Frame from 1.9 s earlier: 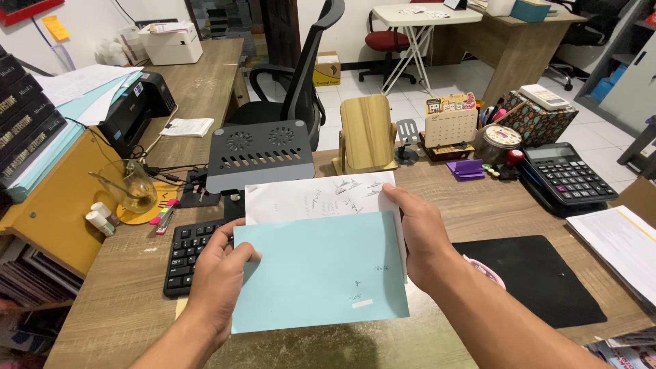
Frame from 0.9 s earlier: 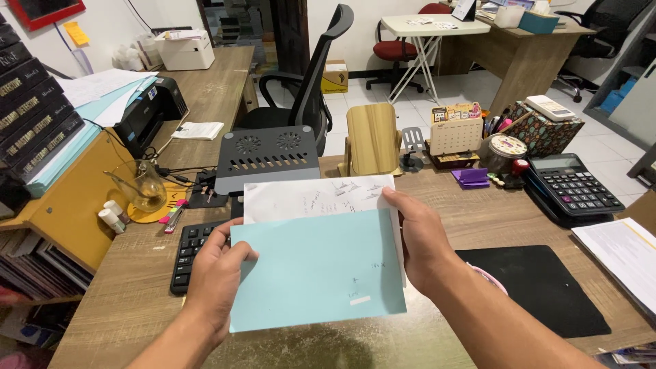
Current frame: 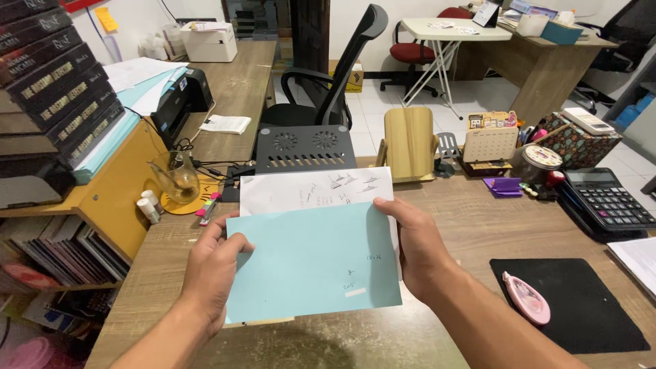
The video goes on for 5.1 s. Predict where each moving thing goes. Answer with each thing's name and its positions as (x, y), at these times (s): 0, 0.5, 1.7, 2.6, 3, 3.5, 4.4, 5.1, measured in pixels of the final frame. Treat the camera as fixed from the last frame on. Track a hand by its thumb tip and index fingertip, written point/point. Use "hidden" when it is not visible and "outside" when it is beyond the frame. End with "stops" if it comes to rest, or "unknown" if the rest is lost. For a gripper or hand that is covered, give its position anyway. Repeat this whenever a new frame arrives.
light blue and white paper sheets: (315, 246) (295, 245) (301, 252) (301, 236) (300, 278) (312, 282) (323, 270) (324, 268)
left hand: (246, 241)/(248, 216) (226, 239)/(227, 217) (239, 249)/(236, 208) (239, 246)/(240, 211) (244, 274)/(251, 249) (262, 279)/(256, 259) (270, 270)/(266, 263) (269, 266)/(265, 259)
right hand: (380, 200)/(361, 199) (355, 198)/(348, 202) (365, 196)/(356, 214) (337, 253)/(334, 243) (337, 294)/(332, 290) (349, 290)/(352, 281) (379, 241)/(366, 247) (383, 242)/(369, 249)

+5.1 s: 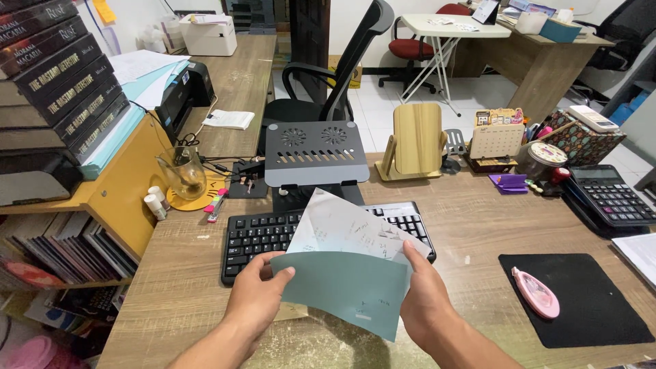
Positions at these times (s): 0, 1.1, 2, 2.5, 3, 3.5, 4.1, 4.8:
light blue and white paper sheets: (346, 269) (345, 266) (339, 265) (336, 277) (328, 307) (330, 305) (325, 308) (305, 294)
left hand: (291, 267)/(285, 259) (282, 273)/(281, 264) (277, 274)/(274, 267) (279, 282)/(270, 270) (287, 297)/(272, 276) (282, 302)/(273, 287) (246, 267)/(282, 275) (231, 258)/(257, 265)
right hand: (407, 242)/(390, 248) (400, 242)/(384, 254) (395, 240)/(377, 252) (395, 252)/(380, 263) (371, 324)/(363, 298) (378, 326)/(372, 316) (393, 320)/(390, 297) (387, 328)/(384, 319)

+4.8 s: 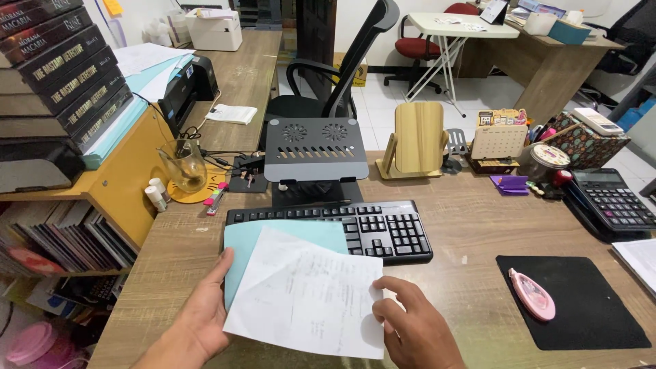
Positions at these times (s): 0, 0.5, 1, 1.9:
light blue and white paper sheets: (302, 288) (289, 294) (288, 300) (310, 279)
left hand: (230, 249)/(256, 258) (245, 319)/(241, 267) (239, 327)/(251, 281) (271, 282)/(262, 262)
right hand: (383, 324)/(380, 315) (371, 325)/(377, 325) (359, 333)/(347, 289) (357, 291)/(353, 291)

